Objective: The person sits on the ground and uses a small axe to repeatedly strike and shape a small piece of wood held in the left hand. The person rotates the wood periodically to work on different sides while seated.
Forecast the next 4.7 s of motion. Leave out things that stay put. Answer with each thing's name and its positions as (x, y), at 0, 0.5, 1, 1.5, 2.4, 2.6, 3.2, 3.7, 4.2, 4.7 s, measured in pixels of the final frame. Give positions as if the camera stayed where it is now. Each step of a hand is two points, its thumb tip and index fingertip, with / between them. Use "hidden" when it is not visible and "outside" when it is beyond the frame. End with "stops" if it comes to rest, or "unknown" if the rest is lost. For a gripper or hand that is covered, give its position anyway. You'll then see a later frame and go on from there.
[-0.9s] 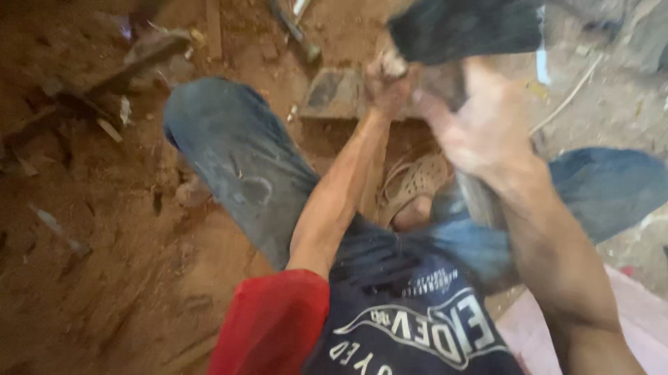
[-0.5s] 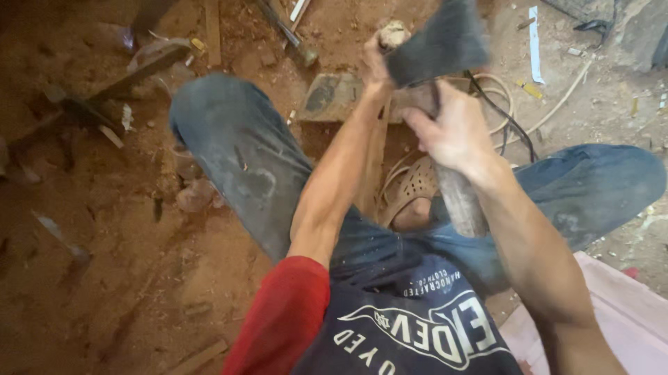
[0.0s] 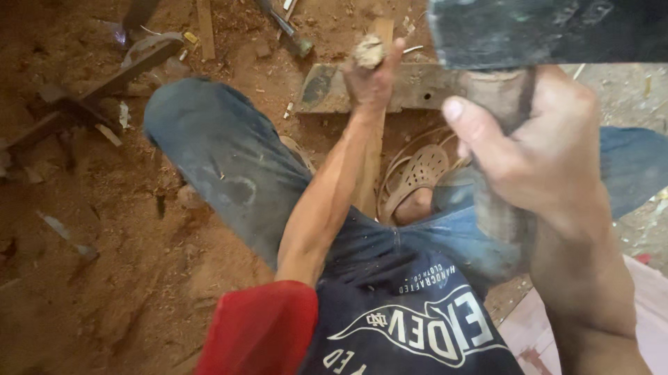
small axe with wooden handle: (501, 104) (500, 81) (519, 93) (465, 141) (439, 107) (436, 112) (434, 107) (489, 100) (556, 125) (534, 141)
chisel with pale frayed handle end: (368, 63) (390, 69) (400, 55) (399, 47) (261, 62) stops
chisel with dark handle and orange-tan end: (287, 29) (287, 29) (287, 29) (287, 29) (287, 29) outside outside (662, 58) (506, 121) (475, 123)
left hand: (399, 46)/(391, 49) (406, 66)/(399, 60) (419, 54)/(410, 48) (429, 29)/(416, 21) (300, 49)/(288, 28) (305, 43)/(303, 29) outside (423, 23)/(401, 9) (436, 45)/(418, 47) (435, 47)/(427, 30)
right hand: (453, 108)/(471, 97) (432, 91)/(456, 57) (455, 86)/(477, 76) (448, 130)/(451, 129) (428, 116)/(430, 107) (424, 118)/(432, 101) (422, 113)/(431, 100) (483, 101)/(480, 92) (524, 157)/(544, 114) (500, 171)/(523, 128)

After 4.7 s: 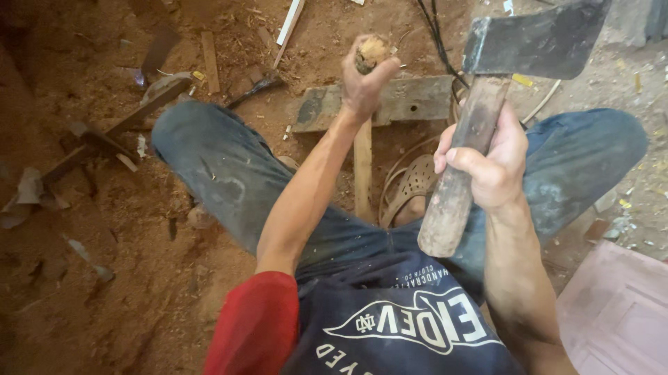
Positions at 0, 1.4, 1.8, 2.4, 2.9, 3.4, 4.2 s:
small axe with wooden handle: (480, 120) (407, 158) (520, 133) (445, 169) (468, 140) (414, 133) (401, 142)
chisel with dark handle and orange-tan end: (371, 63) hidden (385, 137) (378, 98) (337, 33) (339, 88) (382, 118)
left hand: (396, 58)/(389, 46) (382, 112)/(377, 89) (398, 105)/(382, 93) (403, 61)/(393, 63) (393, 33)/(381, 41) (399, 94)/(384, 76) (396, 117)/(380, 98)
right hand: (456, 150)/(470, 110) (409, 176)/(424, 148) (441, 148)/(476, 119) (424, 177)/(430, 161) (437, 156)/(446, 130) (400, 145)/(405, 124) (401, 150)/(406, 122)

